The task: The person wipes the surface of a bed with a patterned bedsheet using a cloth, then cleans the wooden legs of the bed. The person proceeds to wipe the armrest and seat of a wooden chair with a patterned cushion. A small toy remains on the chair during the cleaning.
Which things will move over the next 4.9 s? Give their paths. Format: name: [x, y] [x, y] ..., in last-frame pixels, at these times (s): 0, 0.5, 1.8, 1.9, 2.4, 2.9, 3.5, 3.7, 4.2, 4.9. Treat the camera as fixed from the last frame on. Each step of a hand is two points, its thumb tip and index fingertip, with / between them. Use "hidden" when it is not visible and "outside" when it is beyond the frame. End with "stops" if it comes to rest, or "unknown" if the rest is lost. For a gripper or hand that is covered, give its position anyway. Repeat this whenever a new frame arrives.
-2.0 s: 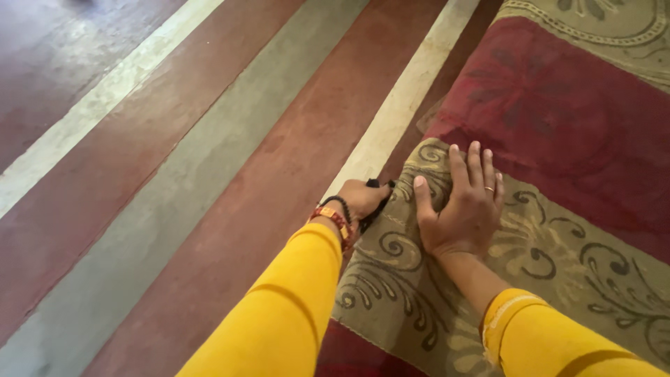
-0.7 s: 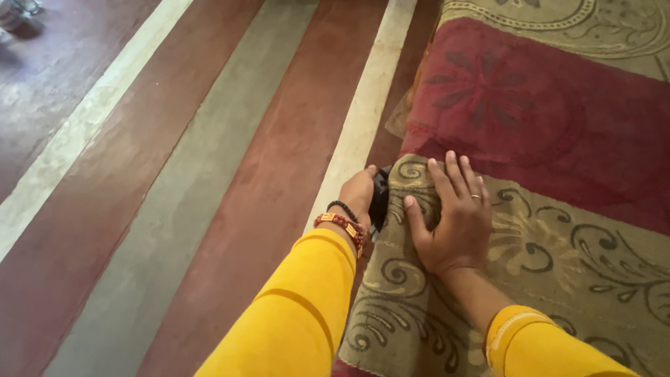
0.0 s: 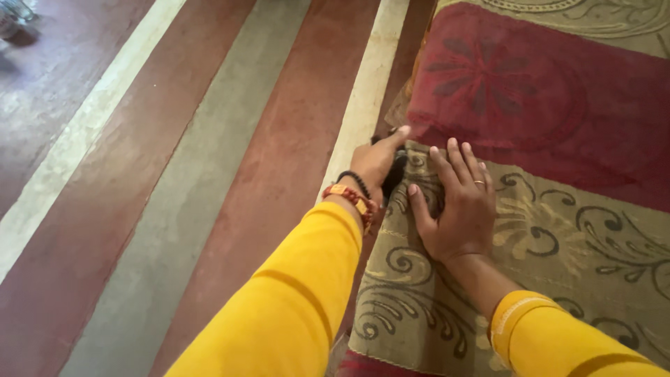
black and grey striped cloth: [394, 168] [395, 148] [390, 150] [390, 149] [404, 126] [417, 78] [418, 66] [415, 89] [412, 94] [410, 96]
left hand: [403, 131]/[406, 146] [421, 167]/[396, 170] [416, 169]/[393, 171] [417, 156]/[388, 165] [405, 109]/[405, 114] [421, 57]/[422, 64] [450, 64]/[417, 84] [446, 73]/[424, 99] [441, 75]/[402, 103] [442, 76]/[415, 103]
right hand: [414, 187]/[435, 148] [415, 188]/[436, 147] [431, 166]/[445, 120] [444, 142]/[464, 102] [442, 96]/[486, 64] [436, 68]/[479, 29] [437, 69]/[479, 29] [435, 71]/[479, 28] [431, 75]/[476, 32] [430, 73]/[476, 31]

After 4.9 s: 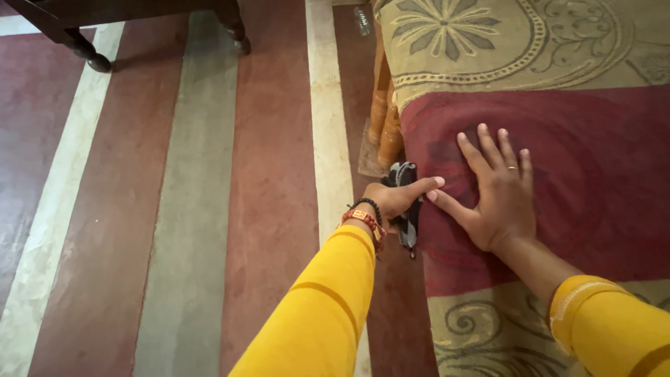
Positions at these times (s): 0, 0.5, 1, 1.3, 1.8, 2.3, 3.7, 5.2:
black and grey striped cloth: [405, 202] [407, 200] [405, 199] [406, 190] [405, 174] [393, 130] [399, 96] [391, 63]
left hand: [440, 184]/[410, 198] [438, 184]/[407, 200] [439, 184]/[408, 202] [440, 176]/[401, 195] [408, 137]/[411, 150] [393, 120]/[393, 124] [438, 88]/[396, 88] [396, 27]/[387, 55]
right hand: [431, 193]/[464, 133] [431, 193]/[464, 132] [432, 192]/[466, 131] [433, 190]/[465, 129] [441, 173]/[463, 124] [430, 112]/[449, 69] [430, 110]/[451, 61] [421, 23]/outside

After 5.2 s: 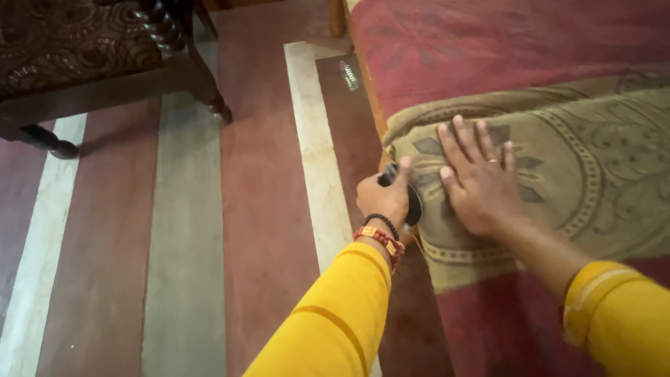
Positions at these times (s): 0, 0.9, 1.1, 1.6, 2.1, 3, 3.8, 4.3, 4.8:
black and grey striped cloth: [406, 197] [385, 169] [377, 160] [389, 156] [395, 183] [382, 126] [390, 163] [386, 166] [376, 194]
left hand: [409, 161]/[398, 182] [390, 161]/[378, 175] [361, 138]/[362, 153] [383, 140]/[384, 136] [389, 172]/[386, 165] [393, 129]/[385, 119] [392, 146]/[381, 149] [402, 146]/[391, 143] [391, 168]/[386, 171]
right hand: [444, 169]/[444, 125] [437, 150]/[442, 109] [436, 149]/[442, 109] [437, 150]/[443, 109] [437, 148]/[442, 108] [437, 149]/[442, 105] [437, 150]/[442, 108] [442, 143]/[481, 111] [387, 180]/[425, 147]

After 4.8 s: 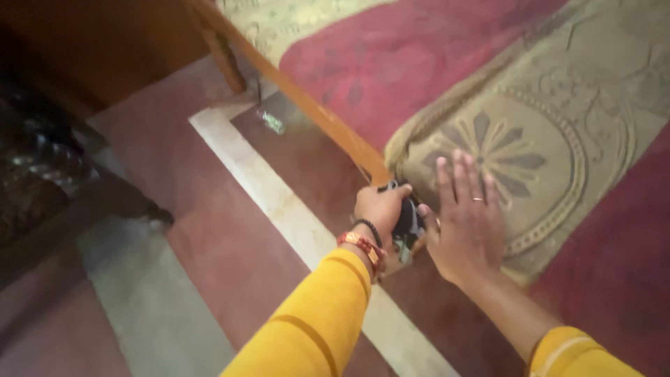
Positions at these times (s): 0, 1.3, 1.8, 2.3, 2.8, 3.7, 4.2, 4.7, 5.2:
black and grey striped cloth: [405, 218] [408, 238] [423, 227] [423, 233] [416, 233] [426, 232] [413, 229] stops
left hand: [408, 188]/[399, 192] [378, 229]/[378, 224] [409, 225]/[404, 214] [408, 236]/[404, 226] [404, 240]/[399, 235] [403, 233]/[393, 225] [402, 224]/[395, 216] [411, 230]/[397, 217] [406, 235]/[396, 220]
right hand: [424, 202]/[445, 155] [443, 237]/[450, 234] [460, 227]/[472, 226] [450, 228]/[454, 221] [438, 239]/[442, 229] [463, 229]/[475, 226] [422, 230]/[450, 221] [423, 232]/[438, 226] [431, 241]/[436, 238]

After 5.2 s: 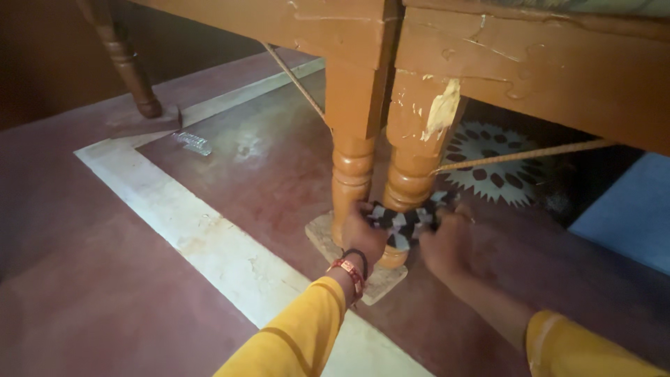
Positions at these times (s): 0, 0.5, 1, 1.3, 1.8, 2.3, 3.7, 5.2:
black and grey striped cloth: [402, 223] [398, 246] [395, 240] [394, 245] [400, 245] [404, 207] [414, 193] [533, 165]
left hand: [391, 228]/[371, 209] [385, 234]/[382, 213] [383, 245]/[381, 215] [382, 248]/[379, 228] [388, 237]/[380, 230] [394, 204]/[390, 196] [404, 194]/[393, 182] [507, 176]/[518, 157]
right hand: [427, 229]/[434, 225] [418, 247]/[418, 242] [387, 244]/[413, 216] [394, 244]/[407, 227] [413, 238]/[414, 241] [425, 197]/[423, 193] [433, 212]/[424, 202] [568, 168]/[579, 145]

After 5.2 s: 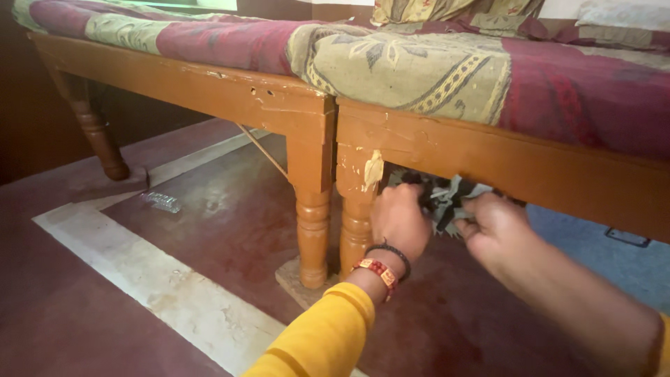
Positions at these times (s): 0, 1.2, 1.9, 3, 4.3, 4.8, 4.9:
black and grey striped cloth: [442, 201] [327, 233] [293, 217] [307, 140] [313, 140] [316, 195] [316, 201]
left hand: [422, 211]/[427, 196] [332, 195]/[324, 194] [289, 184]/[285, 182] [253, 94]/[243, 104] [283, 128]/[270, 121] [306, 194]/[296, 178] [305, 194]/[292, 175]
right hand: [468, 202]/[473, 185] [361, 218]/[357, 212] [310, 199]/[315, 194] [294, 181]/[344, 123] [295, 158]/[335, 120] [300, 200]/[339, 186] [301, 203]/[340, 192]

